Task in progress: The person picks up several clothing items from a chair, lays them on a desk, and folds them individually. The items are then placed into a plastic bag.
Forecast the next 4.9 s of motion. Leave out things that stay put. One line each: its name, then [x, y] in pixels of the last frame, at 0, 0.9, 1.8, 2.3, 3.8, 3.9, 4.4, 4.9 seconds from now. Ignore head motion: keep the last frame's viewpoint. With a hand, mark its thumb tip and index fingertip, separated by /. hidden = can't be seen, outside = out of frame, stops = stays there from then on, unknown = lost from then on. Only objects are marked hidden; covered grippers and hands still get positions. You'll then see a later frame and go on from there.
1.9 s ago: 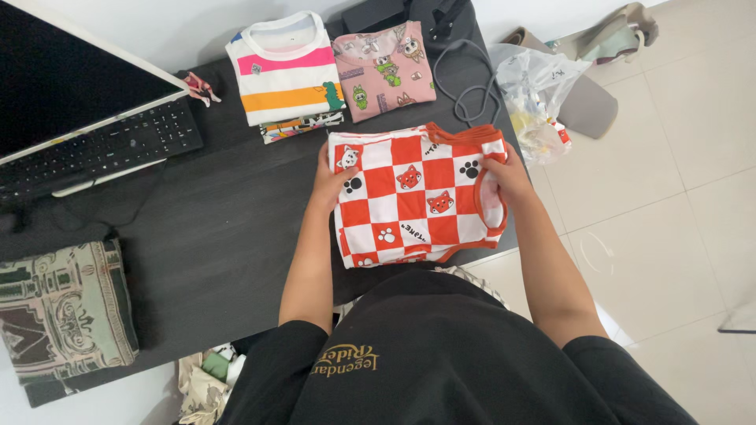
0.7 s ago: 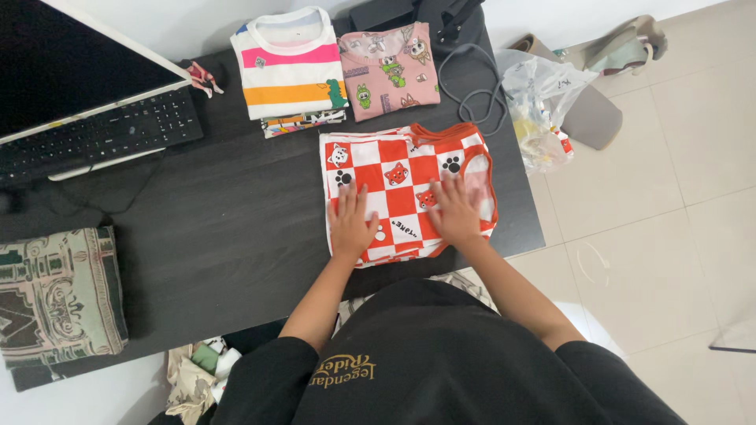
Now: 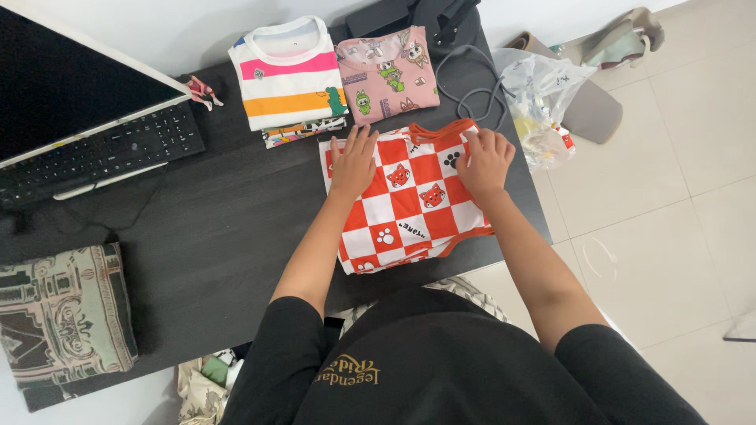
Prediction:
red and white checkered shirt stack: [408, 198] [407, 204] [412, 214] [408, 210] [419, 218] [422, 217] [440, 213] [440, 213]
left hand: [370, 157]/[375, 132] [352, 178]/[355, 165] [369, 227]/[371, 194] [366, 227]/[365, 192] [403, 216]/[399, 209] [415, 218]/[414, 195] [386, 230]/[361, 206] [375, 209]/[342, 188]
right hand: [463, 157]/[466, 133] [454, 163]/[451, 144] [399, 175]/[399, 158] [432, 177]/[435, 150] [443, 205]/[445, 199] [420, 210]/[414, 187] [444, 194]/[452, 167] [463, 154]/[474, 128]

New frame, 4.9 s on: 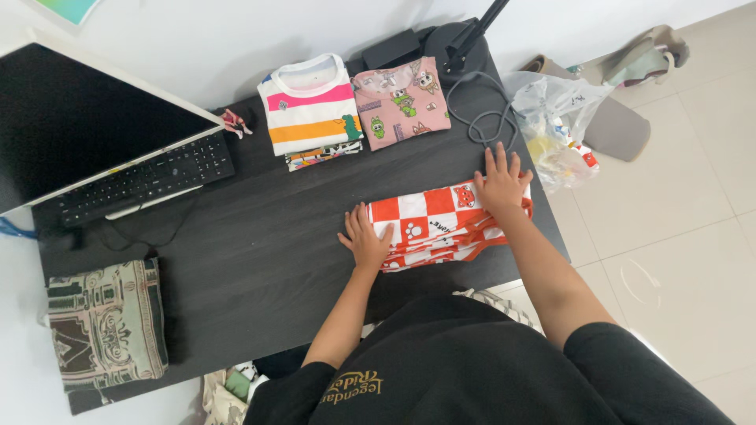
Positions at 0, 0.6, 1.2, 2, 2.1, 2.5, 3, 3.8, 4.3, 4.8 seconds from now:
red and white checkered shirt stack: [443, 224] [443, 224] [443, 224] [443, 224] [443, 224] [460, 229] [465, 226] [433, 187] stops
grey fabric cord: [482, 113] [484, 126] [492, 143] [445, 170] [445, 183] [443, 184] [443, 184] [483, 185] [395, 199] [458, 230]
left hand: [392, 226]/[362, 204] [410, 226]/[417, 179] [467, 184]/[462, 173] [332, 183]/[328, 184] [334, 195]/[331, 192] [428, 218]/[434, 196] [452, 237]/[459, 208] [423, 200]/[408, 178] [369, 212]/[367, 208] [408, 224]/[422, 225]
right hand: [478, 175]/[490, 151] [484, 169]/[486, 166] [481, 173]/[482, 167] [558, 159]/[563, 158] [550, 171]/[553, 165] [550, 221]/[569, 213] [502, 215]/[516, 209] [490, 192]/[489, 188] [516, 212]/[516, 205] [473, 225]/[460, 213]

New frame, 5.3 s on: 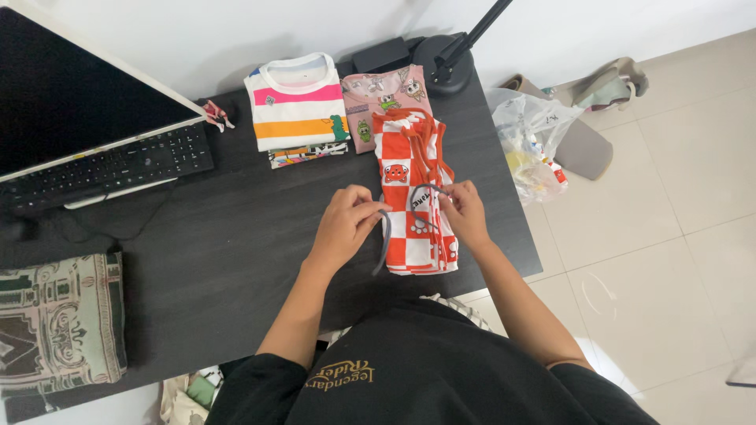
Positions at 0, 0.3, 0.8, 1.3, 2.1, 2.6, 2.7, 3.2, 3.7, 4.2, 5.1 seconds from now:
red and white checkered shirt stack: [415, 192] [415, 192] [415, 192] [415, 192] [415, 192] [415, 192] [415, 192] [415, 192] [420, 192] [430, 233] [426, 257]
grey fabric cord: [413, 201] [431, 194] [419, 180] [438, 171] [449, 173] [427, 184] [425, 187] [424, 188] [425, 190] [385, 170] [382, 222]
left hand: [377, 217]/[384, 208] [417, 220]/[416, 216] [419, 185]/[422, 176] [437, 176]/[436, 170] [432, 168]/[432, 166] [373, 202]/[365, 200] [385, 202]/[375, 188] [389, 195]/[388, 192] [401, 175]/[396, 172] [394, 214]/[408, 209] [415, 254]/[378, 238]
right hand: [441, 196]/[443, 193] [453, 168]/[448, 169] [425, 188]/[420, 167] [442, 174]/[434, 170] [491, 167]/[480, 162] [525, 187]/[519, 187] [506, 193]/[500, 191] [454, 194]/[454, 186] [453, 150]/[456, 145] [469, 218]/[459, 219] [445, 238]/[462, 228]

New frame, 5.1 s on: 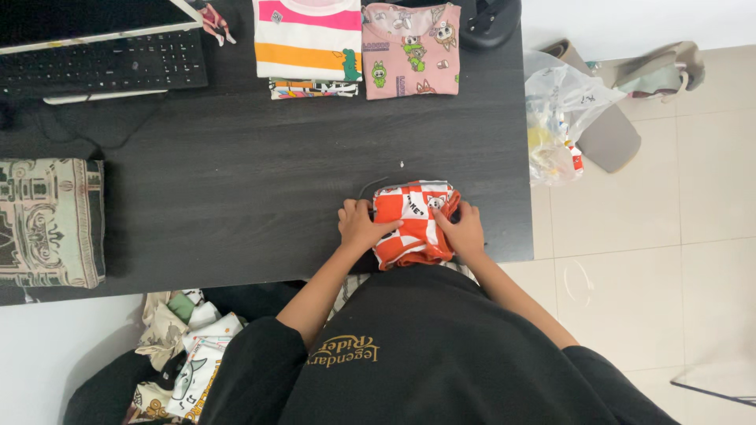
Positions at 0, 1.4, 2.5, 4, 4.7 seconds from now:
red and white checkered shirt stack: [415, 223] [424, 191] [420, 193] [420, 175] [417, 165]
grey fabric cord: [373, 185] [399, 200] [413, 204] [447, 188] [422, 172]
left hand: [401, 226]/[366, 202] [404, 183]/[408, 191] [418, 189]/[424, 190] [393, 176]/[382, 177] [416, 184]/[421, 180]
right hand: [435, 214]/[455, 206] [409, 202]/[433, 195] [426, 201]/[434, 194] [460, 192]/[455, 189] [427, 173]/[426, 171]

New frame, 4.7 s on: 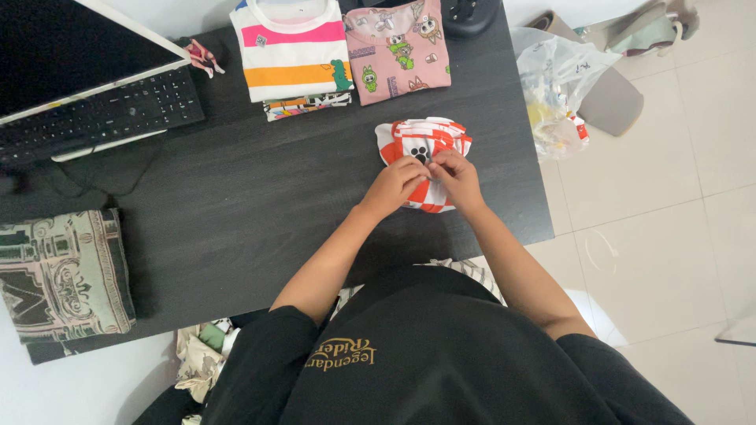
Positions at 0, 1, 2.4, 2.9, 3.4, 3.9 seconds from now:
grey fabric cord: [426, 166] [409, 178] [429, 172] [419, 164] [425, 150] [434, 150]
left hand: [422, 178]/[427, 173] [411, 180]/[407, 175] [425, 180]/[424, 172] [421, 168]/[416, 164] [428, 162]/[426, 157] [432, 151]/[429, 148]
right hand: [432, 166]/[431, 165] [414, 193]/[412, 182] [431, 165]/[430, 164] [425, 163]/[424, 160] [427, 151]/[425, 148] [432, 157]/[436, 149]

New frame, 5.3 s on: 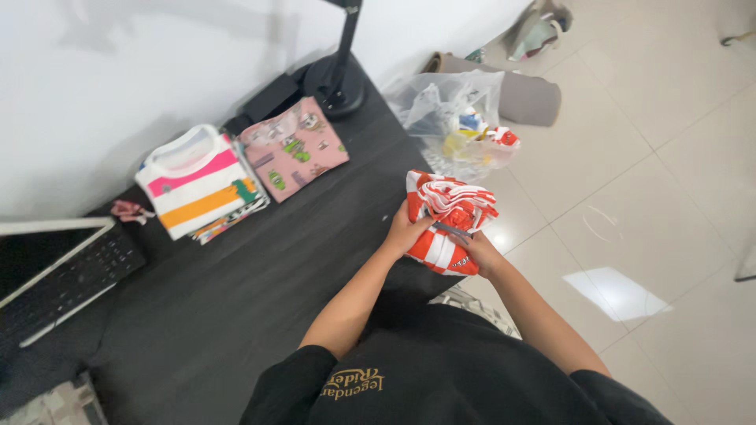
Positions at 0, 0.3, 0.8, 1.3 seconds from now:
red and white checkered shirt stack: [449, 223] [516, 190] [527, 136] [446, 103]
grey fabric cord: [451, 229] [512, 192] [528, 133] hidden
clear plastic bag of clothes: [451, 122] [451, 122] [455, 110] [467, 101]
left hand: [432, 216]/[425, 197] [474, 166]/[470, 153] [460, 174]/[457, 176] [462, 162]/[463, 157]
right hand: [450, 234]/[450, 223] [514, 197]/[514, 189] [530, 131]/[521, 139] [480, 135]/[488, 126]

